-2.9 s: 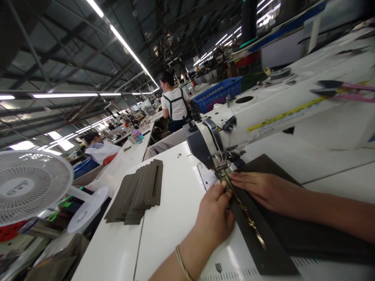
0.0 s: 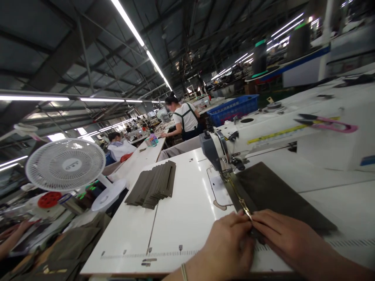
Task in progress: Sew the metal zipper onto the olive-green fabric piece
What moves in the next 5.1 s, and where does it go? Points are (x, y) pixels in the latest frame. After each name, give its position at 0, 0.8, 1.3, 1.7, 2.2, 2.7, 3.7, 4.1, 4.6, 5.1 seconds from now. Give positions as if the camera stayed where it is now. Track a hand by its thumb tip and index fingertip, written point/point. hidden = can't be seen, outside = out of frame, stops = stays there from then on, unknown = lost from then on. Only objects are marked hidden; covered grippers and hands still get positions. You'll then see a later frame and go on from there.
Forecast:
olive-green fabric piece with metal zipper: (268, 197) (267, 192) (265, 190) (266, 189) (264, 185) (258, 176) (251, 174) stops
left hand: (249, 240)/(259, 231) (250, 218)/(243, 201) (246, 214)/(240, 201) (245, 216)/(242, 206) (240, 206)/(237, 199) (233, 194)/(232, 183) (230, 196)/(234, 192) (229, 190)/(236, 189) (229, 191)/(235, 188) (229, 194)/(236, 193)
right hand: (261, 226)/(247, 225) (247, 197)/(236, 190) (243, 207)/(249, 210) (251, 210)/(240, 197) (247, 200)/(236, 189) (242, 190)/(231, 181) (234, 180)/(239, 184) (233, 173)/(238, 179) (234, 174)/(238, 177) (244, 190)/(233, 187)

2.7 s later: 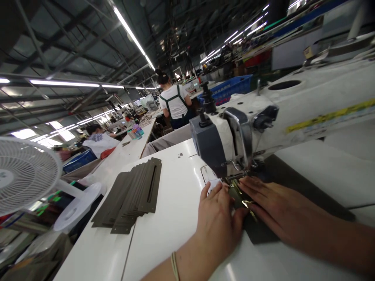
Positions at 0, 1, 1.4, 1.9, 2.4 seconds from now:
olive-green fabric piece with metal zipper: (280, 183) (265, 177) (271, 176) (268, 177) (273, 179)
left hand: (241, 210)/(239, 193) (235, 210)/(240, 204) (236, 203)/(244, 200) (236, 205)/(243, 199) (236, 211)/(246, 209)
right hand: (254, 203)/(237, 187) (239, 185)/(246, 190) (238, 175)/(245, 183) (240, 176)/(244, 180) (261, 207)/(241, 199)

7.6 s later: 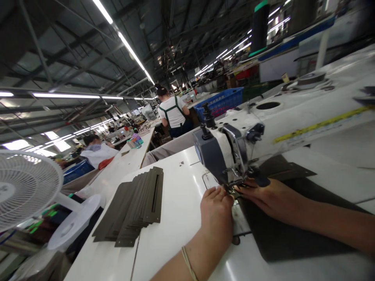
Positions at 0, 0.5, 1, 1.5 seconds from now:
olive-green fabric piece with metal zipper: (287, 219) (290, 218) (294, 219) outside
left hand: (229, 198)/(235, 204) (229, 200)/(236, 206) (228, 204)/(222, 190) (280, 280)/(275, 267)
right hand: (244, 191)/(234, 194) (246, 191)/(236, 196) (248, 208)/(241, 184) outside/(354, 228)

